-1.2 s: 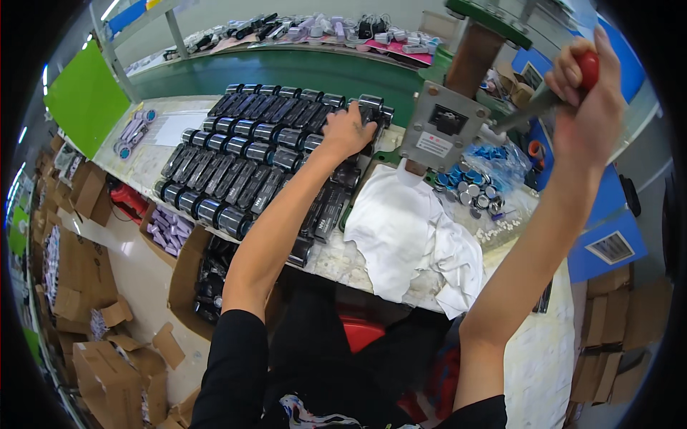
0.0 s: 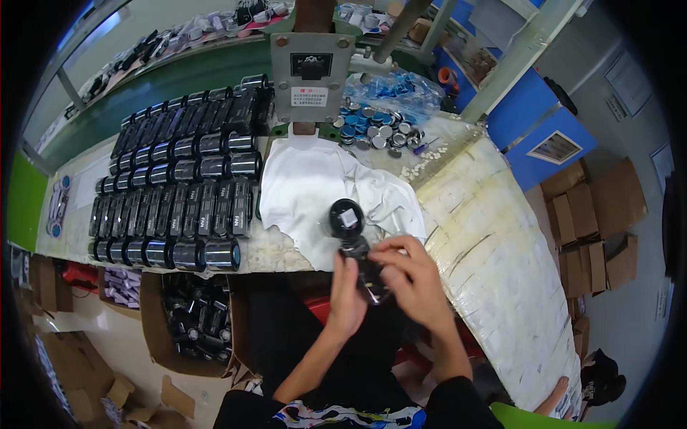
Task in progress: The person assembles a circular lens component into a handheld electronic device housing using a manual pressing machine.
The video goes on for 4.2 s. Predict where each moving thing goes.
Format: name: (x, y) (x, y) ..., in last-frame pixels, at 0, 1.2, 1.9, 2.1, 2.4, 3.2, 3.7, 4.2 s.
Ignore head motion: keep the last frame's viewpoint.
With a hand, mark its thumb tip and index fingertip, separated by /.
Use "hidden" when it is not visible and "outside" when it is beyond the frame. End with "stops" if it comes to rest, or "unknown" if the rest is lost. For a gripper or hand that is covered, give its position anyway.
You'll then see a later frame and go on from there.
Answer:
black handheld device housing with round head: (359, 253) (345, 276) (349, 277) (349, 277) (350, 277) (324, 284) (304, 210) (301, 185)
blue circular lens: hidden (450, 211) (342, 243) (340, 242) (342, 241) (318, 245) (295, 166) (298, 145)
metal press lever with red knob: (401, 27) (401, 27) (401, 27) (401, 27) (401, 27) (401, 27) (401, 27) (405, 8)
left hand: (348, 257)/(359, 243) (329, 271)/(354, 272) (335, 272)/(355, 272) unknown
right hand: (385, 268)/(384, 249) (448, 219)/(451, 209) (356, 254)/(349, 239) (353, 251)/(348, 239) (354, 253)/(351, 243) (392, 244)/(390, 210) (424, 159)/(415, 136) unknown

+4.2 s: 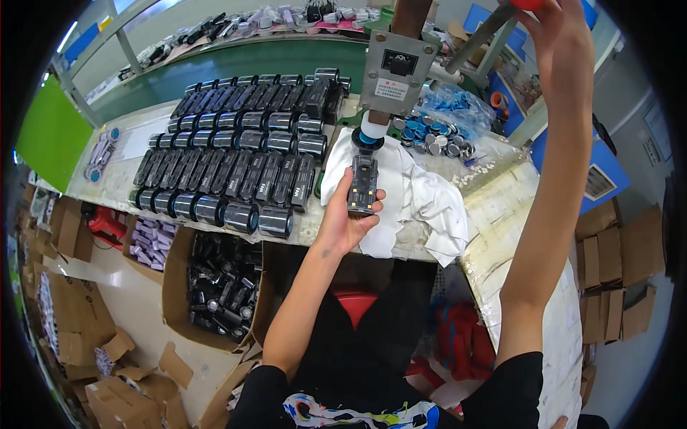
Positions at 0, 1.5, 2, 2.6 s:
black handheld device housing with round head: (364, 175) (368, 173) (372, 174) (352, 223)
metal press lever with red knob: (482, 35) (468, 82) (464, 85) (475, 44)
left hand: (345, 171)/(369, 178) (351, 168)/(380, 175) (353, 168)/(378, 177) (355, 253)/(348, 231)

